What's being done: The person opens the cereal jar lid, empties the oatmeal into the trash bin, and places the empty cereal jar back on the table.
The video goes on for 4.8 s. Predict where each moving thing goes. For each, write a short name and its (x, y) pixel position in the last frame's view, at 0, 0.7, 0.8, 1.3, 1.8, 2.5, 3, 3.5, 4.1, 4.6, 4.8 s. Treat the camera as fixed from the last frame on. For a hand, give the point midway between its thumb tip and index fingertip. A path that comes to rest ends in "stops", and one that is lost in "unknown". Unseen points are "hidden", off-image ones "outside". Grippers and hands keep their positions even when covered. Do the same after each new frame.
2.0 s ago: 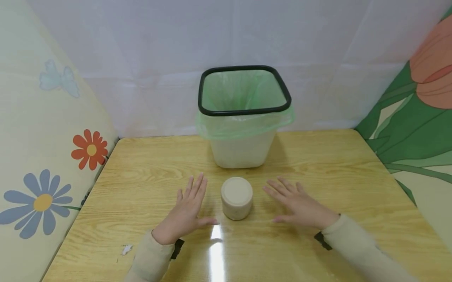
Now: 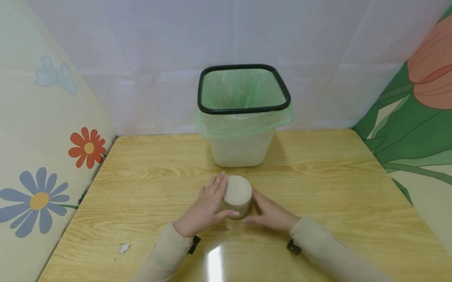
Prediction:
left hand: (241, 194) (247, 192) (248, 191) (252, 192) (253, 190) (252, 190) (252, 190) (255, 193) stops

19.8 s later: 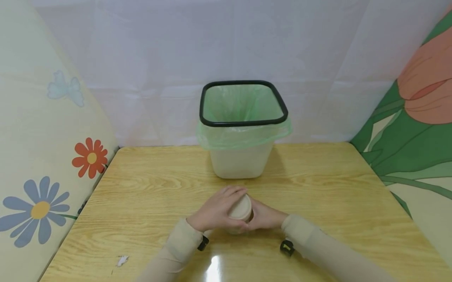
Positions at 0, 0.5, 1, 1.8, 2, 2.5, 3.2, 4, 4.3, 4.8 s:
left hand: (257, 206) (257, 205) (256, 203) (255, 201) (255, 200) (253, 203) (254, 205) (253, 201) (253, 200) (252, 198)

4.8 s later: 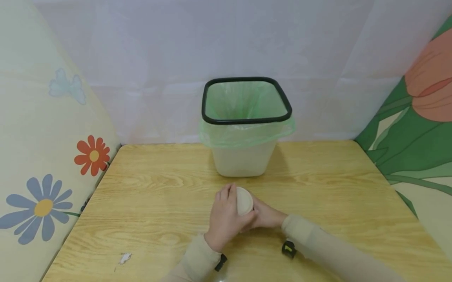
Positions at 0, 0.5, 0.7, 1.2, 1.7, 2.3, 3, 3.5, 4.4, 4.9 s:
round beige jar lid: (239, 201) (238, 200) (239, 201) (238, 203) (238, 202) (238, 201) (238, 200) (233, 197) (218, 199) (218, 201)
clear jar of oatmeal: hidden hidden hidden (238, 217) (238, 217) (239, 217) (239, 217) (241, 214) (242, 207) (252, 199)
left hand: (254, 197) (253, 196) (252, 196) (253, 204) (255, 204) (254, 201) (253, 199) (249, 195) (234, 197) (234, 199)
right hand: (247, 208) (247, 207) (247, 207) (246, 207) (245, 208) (245, 208) (245, 207) (244, 206) (248, 205) (260, 197)

